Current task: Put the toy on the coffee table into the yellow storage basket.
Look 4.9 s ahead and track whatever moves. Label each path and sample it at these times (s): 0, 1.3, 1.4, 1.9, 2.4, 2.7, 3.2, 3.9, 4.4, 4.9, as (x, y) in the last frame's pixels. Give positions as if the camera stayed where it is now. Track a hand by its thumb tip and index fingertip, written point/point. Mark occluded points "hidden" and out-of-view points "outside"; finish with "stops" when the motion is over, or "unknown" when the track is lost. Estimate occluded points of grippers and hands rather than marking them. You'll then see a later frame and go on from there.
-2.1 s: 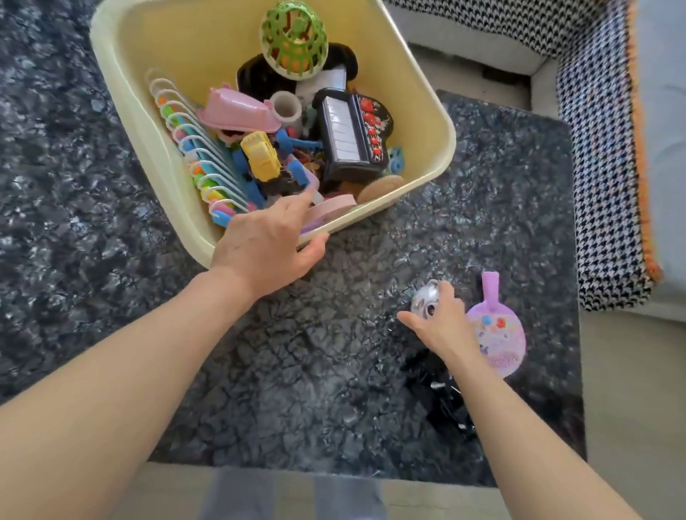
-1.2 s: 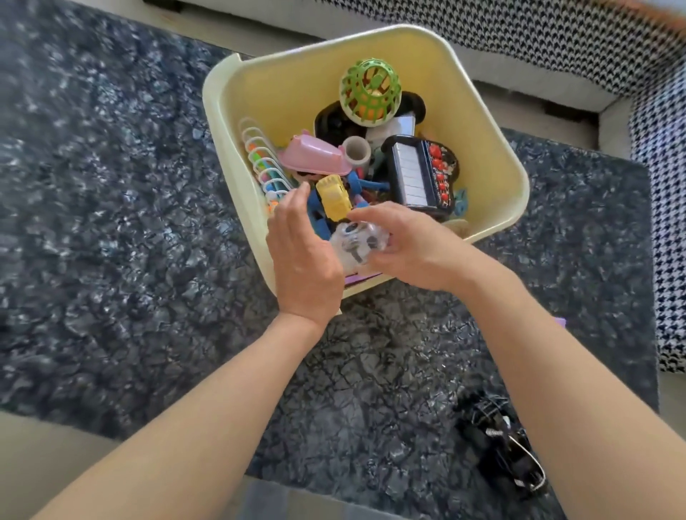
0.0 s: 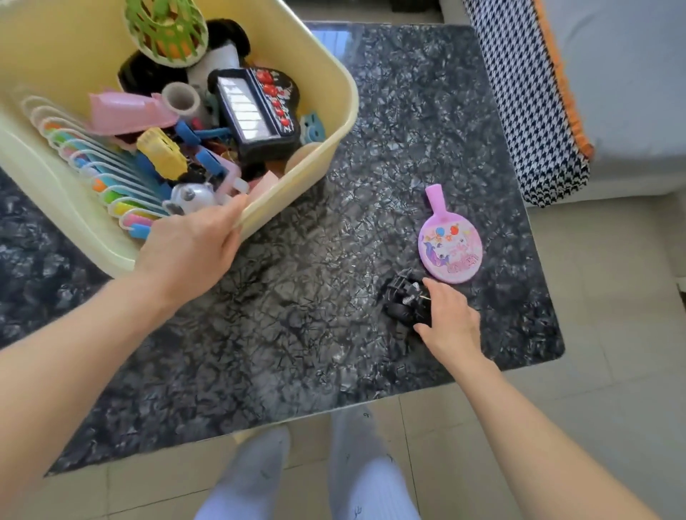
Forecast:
black toy car: (409, 300) (162, 158) (167, 158) (174, 155) stops
pink paddle-shaped toy: (448, 242) (448, 242) (448, 242) (446, 236) (436, 232) (422, 122) (299, 227) (306, 226) (295, 247) (276, 253)
left hand: (238, 224)/(245, 197) (237, 272)/(210, 274) (237, 271)/(210, 275) (240, 274)/(210, 278) (241, 273)/(236, 253) (237, 272)/(225, 270) (233, 260)/(228, 288) (237, 274)/(212, 279) (238, 268)/(205, 204) (237, 271)/(222, 230)
right hand: (415, 319)/(428, 272) (158, 160)/(171, 108) (173, 164)/(186, 111) (435, 233)/(440, 231) (427, 258)/(441, 231) (431, 133)/(417, 117) (308, 179)/(300, 191) (350, 182)/(310, 192) (336, 205)/(305, 208) (267, 209)/(232, 207)

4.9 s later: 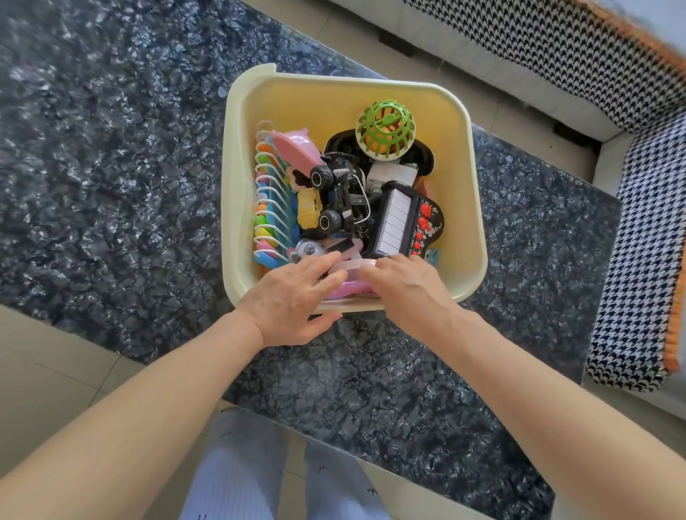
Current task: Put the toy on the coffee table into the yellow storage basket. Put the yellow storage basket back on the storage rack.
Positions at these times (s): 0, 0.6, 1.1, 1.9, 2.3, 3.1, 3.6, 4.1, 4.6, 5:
yellow storage basket of large toys: (354, 193) (354, 193) (354, 193) (361, 244) (391, 304) (381, 316) (257, 433) outside hidden hidden
pink paddle-shaped toy: (352, 288) (361, 293) outside stops
left hand: (337, 310)/(342, 272) (338, 311)/(332, 273) (339, 310)/(335, 272) (289, 335)/(263, 311) (401, 420)/(398, 403) (257, 251)/(245, 257) (25, 462)/(12, 501) unknown
right hand: (386, 282)/(360, 262) (363, 281)/(381, 259) (359, 280)/(391, 244) (407, 338)/(405, 316) (471, 382)/(490, 355) (498, 343)/(499, 359) (387, 332)/(406, 361) outside unknown

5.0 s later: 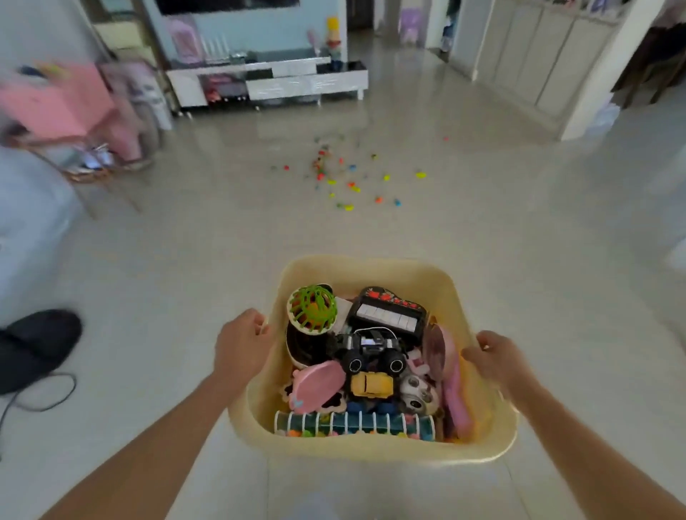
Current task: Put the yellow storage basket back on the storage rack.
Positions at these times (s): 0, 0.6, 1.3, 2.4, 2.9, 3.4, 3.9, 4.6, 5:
yellow storage basket of large toys: (372, 362) (219, 234) (214, 124) (177, 71) (152, 63) (137, 51) (126, 32) (101, 1) outside
left hand: (269, 322)/(265, 329) (135, 232)/(135, 234) (158, 120)/(157, 123) (139, 66)/(137, 68) (116, 59)/(116, 60) (102, 40)/(102, 46) (94, 26)/(94, 28) outside outside
right hand: (466, 351)/(467, 356) (281, 211)/(285, 213) (253, 110)/(256, 109) (207, 64)/(208, 63) (179, 57)/(180, 57) (163, 48)/(165, 48) (148, 26)/(150, 27) outside outside

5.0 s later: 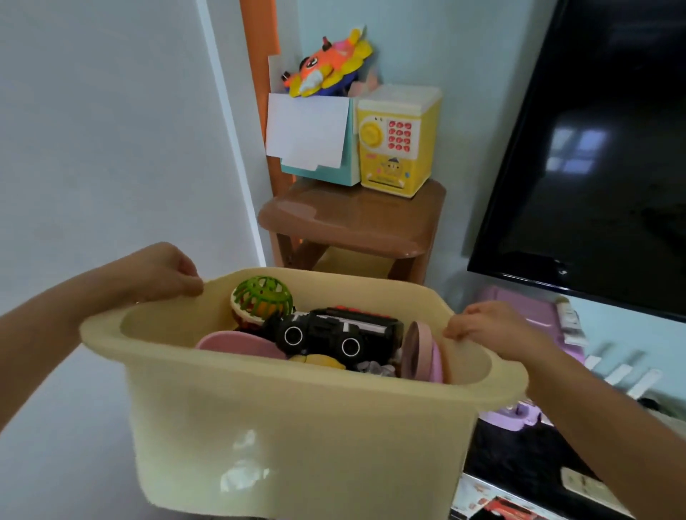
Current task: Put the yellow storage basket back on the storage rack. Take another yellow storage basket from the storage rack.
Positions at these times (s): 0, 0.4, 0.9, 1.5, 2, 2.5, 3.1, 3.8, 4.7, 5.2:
yellow storage basket of large toys: (305, 381) (298, 335) (298, 335) (324, 299) (307, 289) (320, 280) (323, 264) (334, 270) stops
yellow storage basket of building blocks: (352, 264) (352, 264) (352, 264) (352, 264) (352, 264) (352, 264) (352, 264) (352, 264) (325, 334) (320, 346)
left hand: (202, 284)/(200, 294) (215, 250)/(213, 254) (227, 247)/(226, 245) (264, 223)/(268, 208) (275, 260)/(284, 248) (290, 240)/(298, 227) (285, 200)/(289, 210) (290, 254)/(300, 209) (296, 350)/(310, 320) (264, 399)/(284, 369)
right hand: (441, 332)/(446, 337) (404, 309)/(411, 316) (391, 304)/(400, 315) (405, 257)/(413, 272) (323, 280)/(352, 264) (350, 254)/(372, 239) (362, 233)/(379, 227) (381, 282)/(382, 230) (380, 365)/(392, 318) (366, 387)/(395, 400)

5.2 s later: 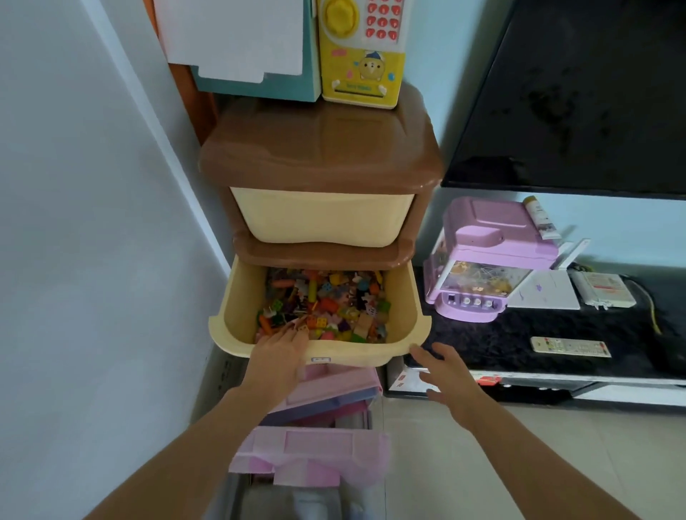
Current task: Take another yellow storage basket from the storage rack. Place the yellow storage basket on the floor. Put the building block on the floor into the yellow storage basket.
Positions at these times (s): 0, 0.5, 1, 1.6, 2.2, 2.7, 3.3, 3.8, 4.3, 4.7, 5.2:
yellow storage basket of building blocks: (320, 311) (321, 344) (448, 425) outside hidden hidden outside outside outside outside outside
left hand: (290, 395)/(300, 355) (294, 420)/(301, 382) (460, 518)/(460, 474) outside unknown
right hand: (407, 345)/(429, 344) (398, 391)/(404, 375) outside outside unknown

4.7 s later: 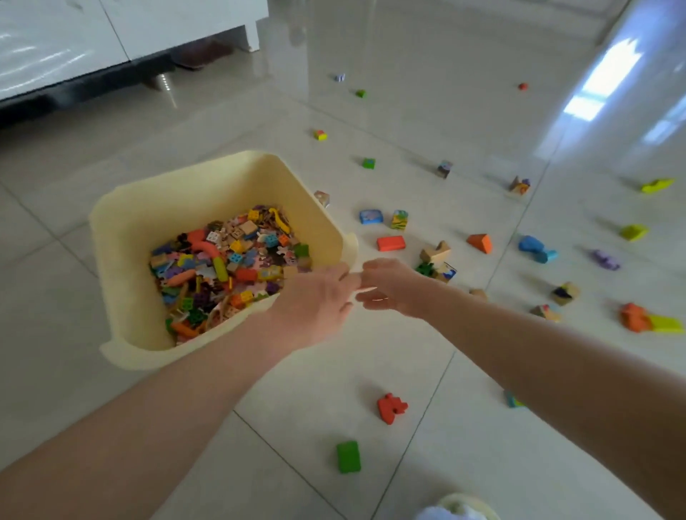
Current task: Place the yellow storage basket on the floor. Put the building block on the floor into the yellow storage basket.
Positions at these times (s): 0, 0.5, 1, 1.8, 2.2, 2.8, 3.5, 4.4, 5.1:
red notched building block: (391, 407) (373, 368) (352, 325) hidden hidden hidden hidden hidden hidden
green rectangular building block: (348, 457) (348, 457) (349, 458) (535, 335) hidden hidden (279, 280) (279, 280) hidden
blue and green square block: (452, 313) (452, 313) (452, 313) (452, 314) (444, 321) (357, 208) hidden hidden hidden
small plain wooden block: hidden hidden (487, 336) (487, 336) (489, 333) (410, 232) hidden hidden hidden
left hand: (358, 296)/(357, 273) (406, 416)/(410, 389) (348, 302)/(358, 322) (458, 310)/(456, 303) (461, 315)/(444, 300) (368, 194)/(355, 192) (163, 161)/(150, 162) (440, 238)/(435, 232) (444, 287)/(439, 280)
right hand: (353, 282)/(353, 274) (463, 346)/(457, 332) (362, 466)/(318, 449) (533, 321)/(524, 318) (490, 326)/(508, 332) (407, 229)/(406, 243) (233, 190)/(249, 173) (490, 261)/(487, 252) (497, 306)/(491, 297)

